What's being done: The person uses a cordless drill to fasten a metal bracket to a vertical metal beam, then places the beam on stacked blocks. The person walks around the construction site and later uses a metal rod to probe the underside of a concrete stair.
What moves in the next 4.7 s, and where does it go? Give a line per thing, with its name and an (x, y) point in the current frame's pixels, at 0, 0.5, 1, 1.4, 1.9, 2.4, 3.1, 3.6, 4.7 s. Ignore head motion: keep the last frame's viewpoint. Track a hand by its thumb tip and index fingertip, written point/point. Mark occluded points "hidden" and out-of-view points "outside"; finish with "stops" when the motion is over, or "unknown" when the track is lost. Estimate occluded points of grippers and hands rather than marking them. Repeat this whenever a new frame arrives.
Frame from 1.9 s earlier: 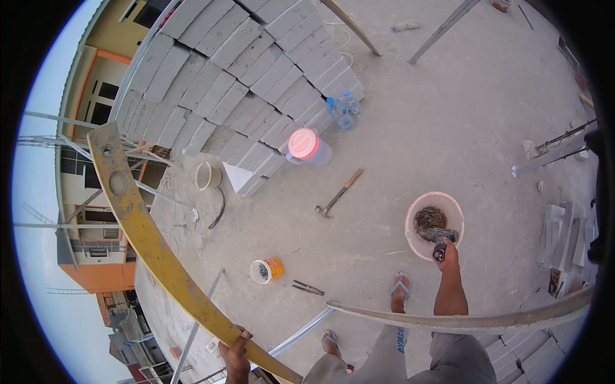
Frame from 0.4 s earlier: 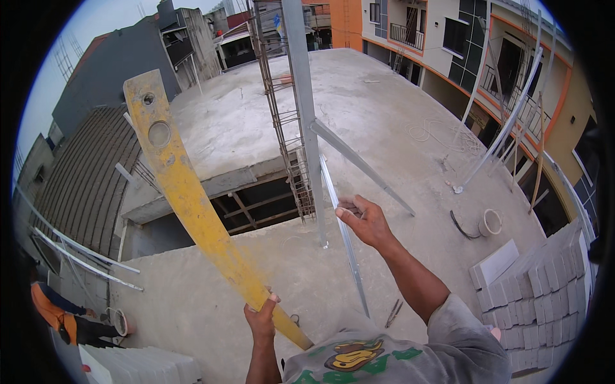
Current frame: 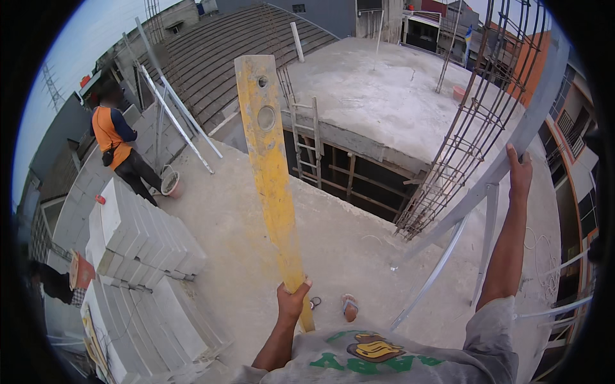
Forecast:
yellow spirit level: (279, 206) (317, 172) (316, 156) (248, 244) (161, 348) outside outside outside outside
left hand: (309, 283)/(305, 278) (329, 248)/(323, 245) (316, 243)/(308, 239) (272, 298)/(258, 295) outside outside outside outside outside
right hand: (510, 146)/(517, 147) (513, 155)/(520, 154) (485, 150)/(502, 146) (231, 292)/(217, 246) outside outside outside outside/(161, 383) outside

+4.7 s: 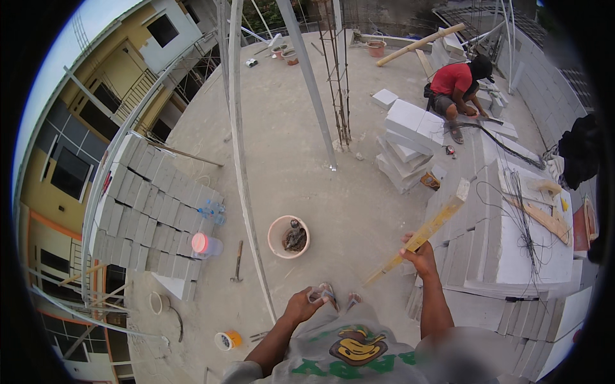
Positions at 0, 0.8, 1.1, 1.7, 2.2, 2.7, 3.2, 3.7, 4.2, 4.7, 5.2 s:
yellow spirit level: (423, 235) (220, 346) (224, 370) (219, 379) (171, 352) (138, 278) (110, 227) (103, 218) (92, 218) (85, 225) (88, 221)
red-handled tin snips: hidden (106, 187) (106, 187) (106, 187) (106, 187) (106, 187) (106, 187) (106, 187) (109, 191) (96, 194) (95, 196)
left hand: (326, 301)/(318, 291) (235, 341)/(239, 338) (200, 376)/(207, 370) outside outside/(166, 379) (127, 363)/(136, 363) (99, 312)/(103, 309) (90, 294)/(91, 287) stops
right hand: (400, 252)/(407, 236) (292, 348)/(288, 327) (303, 346)/(302, 330) (243, 351)/(235, 339) (192, 326)/(188, 323) (163, 249)/(158, 247) (118, 201)/(112, 199) (113, 202)/(107, 193) (112, 191)/(109, 184) (99, 194)/(96, 188) (95, 206)/(93, 199)

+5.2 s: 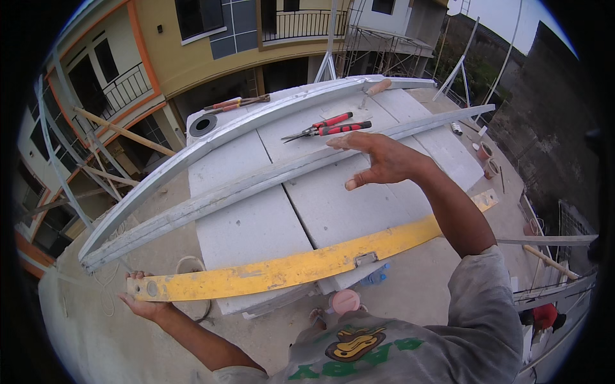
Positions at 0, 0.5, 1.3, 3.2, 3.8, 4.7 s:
yellow spirit level: (346, 254) (340, 244) (348, 175) (357, 126) stops
left hand: (120, 293)/(128, 271) (120, 290)/(131, 268) (159, 269)/(169, 250) (367, 321)/(360, 319) (337, 316)/(331, 314) (359, 355)/(354, 346)
right hand: (353, 194)/(339, 148) (398, 249)/(393, 224) (413, 181)/(419, 157) outside outside outside

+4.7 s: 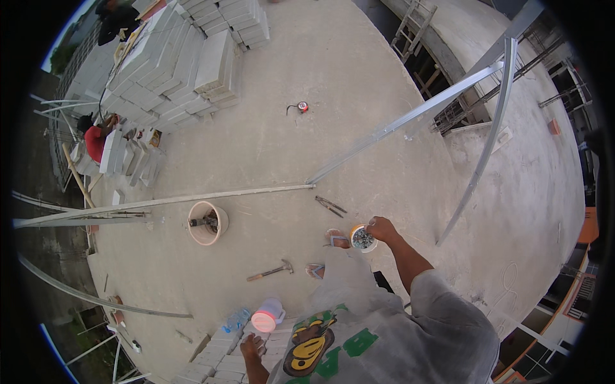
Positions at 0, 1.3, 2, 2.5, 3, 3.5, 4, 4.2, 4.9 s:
left hand: (251, 332)/(255, 333) (269, 334)/(275, 332) (224, 335)/(230, 333) (181, 343)/(186, 340) (163, 366)/(168, 364) (148, 368)/(153, 367) (117, 342)/(119, 341) (118, 331)/(120, 331) (101, 319)/(104, 319)
right hand: (367, 229)/(372, 225) (292, 235)/(301, 232) (180, 250)/(184, 244) (137, 322)/(141, 319) (143, 348)/(147, 345) (135, 321)/(138, 320) (110, 308)/(113, 306) (101, 301)/(104, 301) (104, 285)/(105, 284)

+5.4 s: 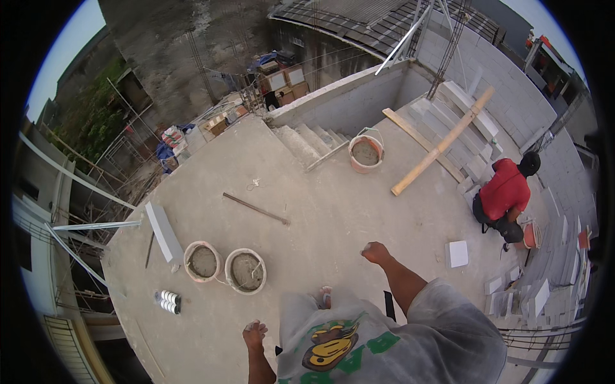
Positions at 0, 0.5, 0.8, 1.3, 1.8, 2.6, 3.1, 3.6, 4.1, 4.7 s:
left hand: (258, 323)/(260, 323) (231, 215)/(234, 221) (211, 173)/(214, 180) (222, 161)/(225, 169) (233, 130)/(233, 138) (210, 123)/(212, 131) (213, 107)/(214, 115) (209, 98)/(209, 107) (204, 97)/(205, 105) (201, 102)/(201, 110)
right hand: (361, 254)/(366, 253) (334, 216)/(339, 223) (335, 199)/(339, 206) (310, 113)/(314, 116) (320, 149)/(322, 155) (278, 100)/(285, 104) (284, 95)/(289, 100) (278, 89)/(282, 94) (270, 94)/(274, 99) (261, 105)/(265, 112)

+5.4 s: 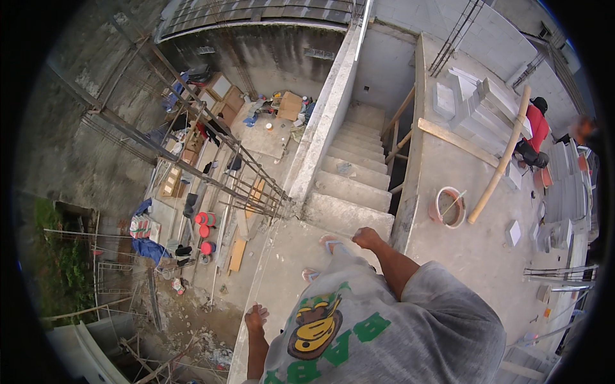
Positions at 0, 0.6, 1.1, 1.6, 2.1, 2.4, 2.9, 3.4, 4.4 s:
left hand: (255, 302)/(261, 306) (238, 290)/(244, 298) (260, 281)/(265, 289) (265, 284)/(270, 292) (276, 295)/(282, 302) (270, 278)/(275, 285) (274, 294)/(280, 301) (260, 270)/(265, 275) (276, 324)/(280, 325)
right hand: (352, 239)/(358, 239) (357, 238)/(362, 241) (365, 212)/(368, 213) (360, 219)/(363, 220) (360, 205)/(364, 207) (364, 211)/(367, 212) (358, 209)/(361, 210) (368, 217)/(371, 220) (355, 265)/(361, 261)

